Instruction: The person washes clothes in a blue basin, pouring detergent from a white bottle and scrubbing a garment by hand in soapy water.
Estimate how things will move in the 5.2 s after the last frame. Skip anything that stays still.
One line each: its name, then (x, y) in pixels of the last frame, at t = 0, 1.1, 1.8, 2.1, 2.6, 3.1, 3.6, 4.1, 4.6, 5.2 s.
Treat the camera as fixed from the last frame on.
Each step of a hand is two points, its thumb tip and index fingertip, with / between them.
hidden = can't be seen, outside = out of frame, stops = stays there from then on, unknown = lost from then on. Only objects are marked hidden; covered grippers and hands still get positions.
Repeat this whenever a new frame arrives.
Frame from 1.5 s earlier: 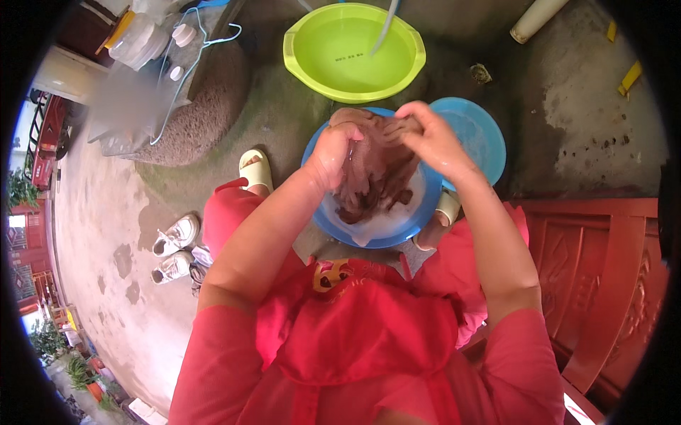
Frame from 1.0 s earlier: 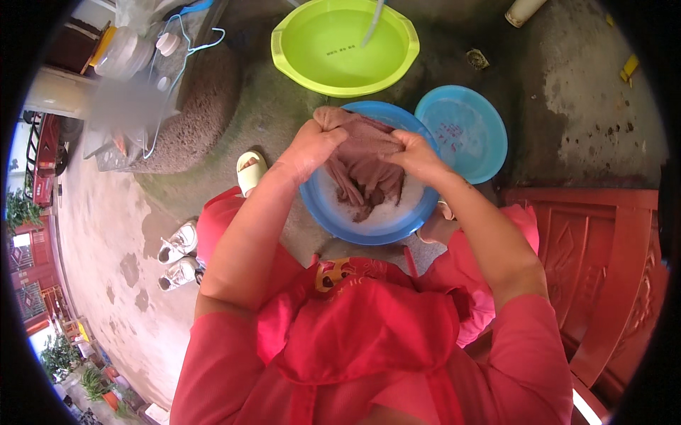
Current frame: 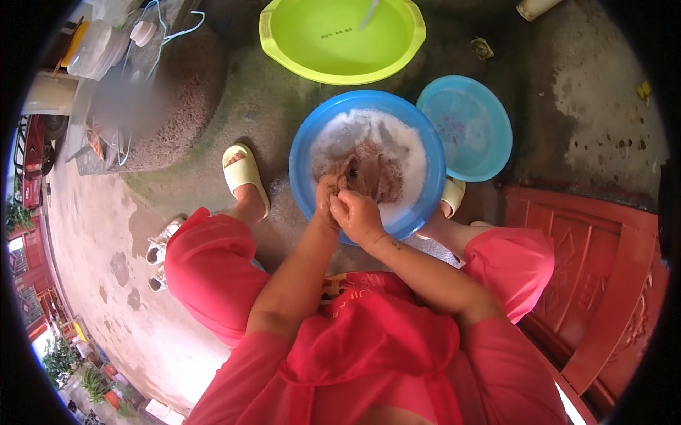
wet brown garment: (365, 172) (406, 176) (362, 184) (375, 190) (375, 200) (379, 157) (381, 157) (355, 199) (350, 180) (377, 182)
left hand: (348, 177)/(360, 166) (376, 178)/(351, 121) (341, 180)/(357, 156) (373, 216)/(407, 186) (406, 252)/(426, 227) (416, 219)/(422, 190) (369, 193)/(360, 179) (337, 166)/(371, 162) (357, 177)/(366, 173) (378, 183)/(384, 180)
right hand: (342, 193)/(347, 199) (451, 156)/(452, 115) (398, 154)/(388, 124) (377, 182)/(370, 170) (397, 194)/(388, 198) (424, 101)/(410, 77) (395, 143)/(370, 109) (323, 244)/(313, 228) (362, 177)/(369, 183) (383, 174)/(389, 169)

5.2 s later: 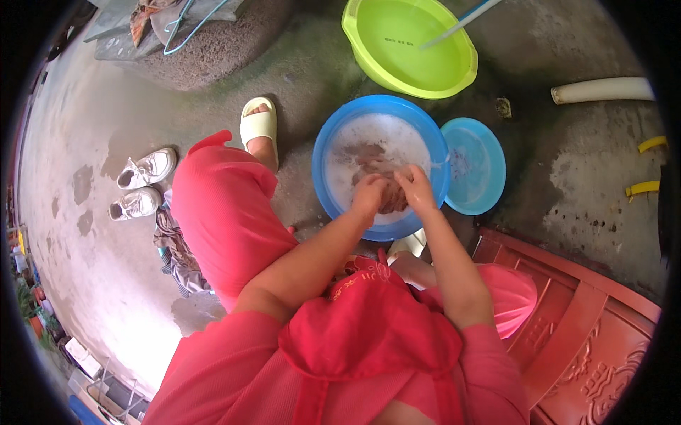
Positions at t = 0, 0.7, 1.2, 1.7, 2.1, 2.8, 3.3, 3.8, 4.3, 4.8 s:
wet brown garment: (385, 183) (372, 174) (381, 183) (375, 175) (379, 166) (383, 183) (388, 191) (376, 183) (364, 163) (376, 179)
left hand: (389, 183)/(392, 182) (369, 176)/(381, 176) (405, 217)/(410, 213) (372, 175)/(392, 175) (373, 171)/(383, 179) (381, 181)/(380, 185) (385, 186)/(391, 180) (407, 223)/(408, 222) (376, 166)/(397, 177) (416, 225)/(415, 219)
right hand: (393, 178)/(398, 175) (369, 185)/(375, 191) (401, 176)/(398, 178) (367, 200)/(373, 197) (372, 181)/(376, 189) (392, 185)/(393, 184) (396, 173)/(398, 178) (400, 178)/(401, 180) (367, 200)/(372, 196) (404, 177)/(396, 184)

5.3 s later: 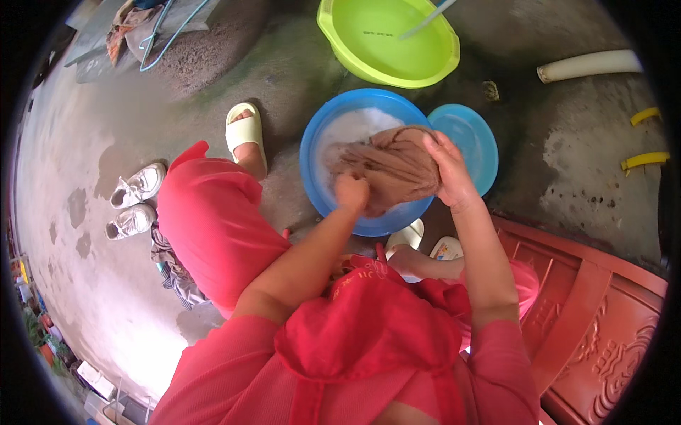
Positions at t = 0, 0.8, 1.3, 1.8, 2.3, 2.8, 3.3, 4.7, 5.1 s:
wet brown garment: (394, 167) (362, 175) (362, 183) (376, 190) (365, 178) (379, 176) (364, 163) (362, 161) (366, 172)
white detergent bottle: hidden hidden hidden hidden hidden (517, 190) (450, 183) (458, 175) (467, 173)
left hand: (364, 178)/(364, 178) (393, 184)/(394, 173) (384, 192)/(379, 187) (388, 204)/(390, 194) (381, 183)/(375, 180) (390, 180)/(387, 180) (398, 162)/(401, 156) (398, 154)/(394, 151) (392, 176)/(390, 171)
right hand: (424, 140)/(414, 133) (361, 187)/(355, 161) (555, 240)/(554, 230) (460, 278)/(457, 280) (464, 235)/(458, 233) (527, 214)/(528, 202) (473, 194)/(475, 172) (479, 187)/(483, 167) (492, 192)/(495, 181)

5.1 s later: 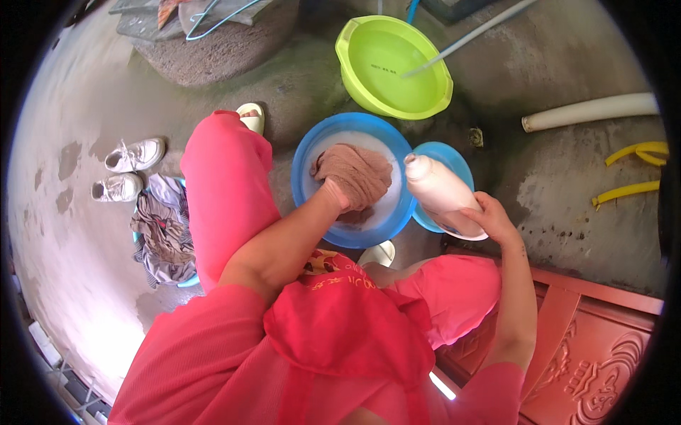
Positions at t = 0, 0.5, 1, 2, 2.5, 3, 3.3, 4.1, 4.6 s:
wet brown garment: (355, 177) (347, 189) (357, 194) (351, 187) (353, 179) (344, 182) (353, 184) (379, 182) (377, 188)
white detergent bottle: (444, 195) (460, 235) hidden hidden hidden hidden hidden hidden hidden
left hand: (378, 184)/(376, 180) (346, 189)/(348, 182) (356, 191)/(353, 196) (377, 195)/(379, 189) (367, 206)/(379, 185) (364, 178)/(376, 178) (367, 179)/(374, 175) (377, 175)/(392, 193) (351, 162)/(373, 178)
right hand: (465, 213)/(469, 205) (462, 267)/(459, 265) (433, 303)/(436, 299) (373, 197)/(360, 189) (369, 174)/(373, 166) (366, 173)/(358, 183) (348, 180)/(345, 189) (366, 194)/(369, 191) (347, 180)/(349, 188)

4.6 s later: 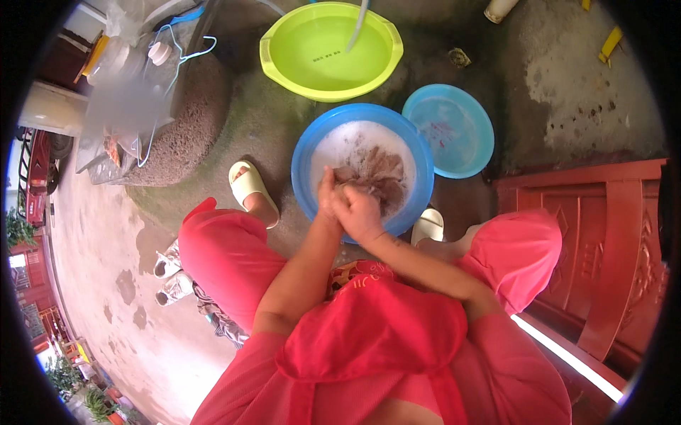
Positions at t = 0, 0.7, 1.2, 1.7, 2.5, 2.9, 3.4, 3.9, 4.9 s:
wet brown garment: (371, 178) (366, 176) (359, 181) (371, 182) (364, 185) (366, 187) (361, 187) (386, 165) (353, 190)
left hand: (334, 169)/(360, 173) (358, 181)/(372, 173) (357, 177)/(369, 167) (371, 182)/(372, 169) (358, 179)/(370, 172) (354, 181)/(368, 175) (352, 169)/(370, 171) (328, 174)/(349, 172) (321, 188)/(346, 172)
right hand: (339, 189)/(348, 193) (384, 160)/(374, 159) (350, 183)/(360, 185) (383, 160)/(388, 162) (371, 163)/(376, 166) (372, 172)/(375, 175) (370, 164)/(375, 159) (334, 180)/(342, 157) (309, 220)/(315, 215)

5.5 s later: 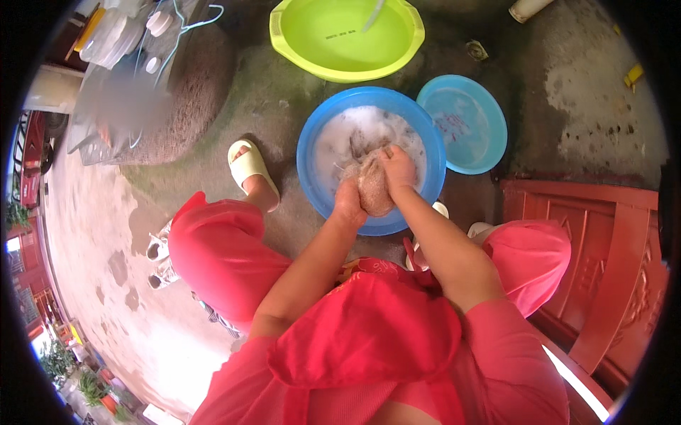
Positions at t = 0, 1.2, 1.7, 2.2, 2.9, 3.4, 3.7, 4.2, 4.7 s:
wet brown garment: (370, 181) (373, 178) (369, 176) (385, 159) (370, 174) (371, 179) (374, 151) (375, 154) (369, 165)
left hand: (355, 171)/(368, 163) (365, 170)/(380, 162) (353, 159)/(368, 154) (341, 158)/(355, 155) (351, 165)/(375, 158) (349, 162)/(371, 157) (346, 152)/(360, 150) (342, 160)/(358, 162) (338, 166)/(359, 156)
right hand: (371, 157)/(380, 160) (380, 156)/(387, 154) (378, 152)/(390, 154) (430, 140)/(425, 134) (349, 202)/(356, 194) (377, 156)/(385, 157) (400, 156)/(400, 149) (392, 169)/(398, 147) (360, 173)/(358, 164)

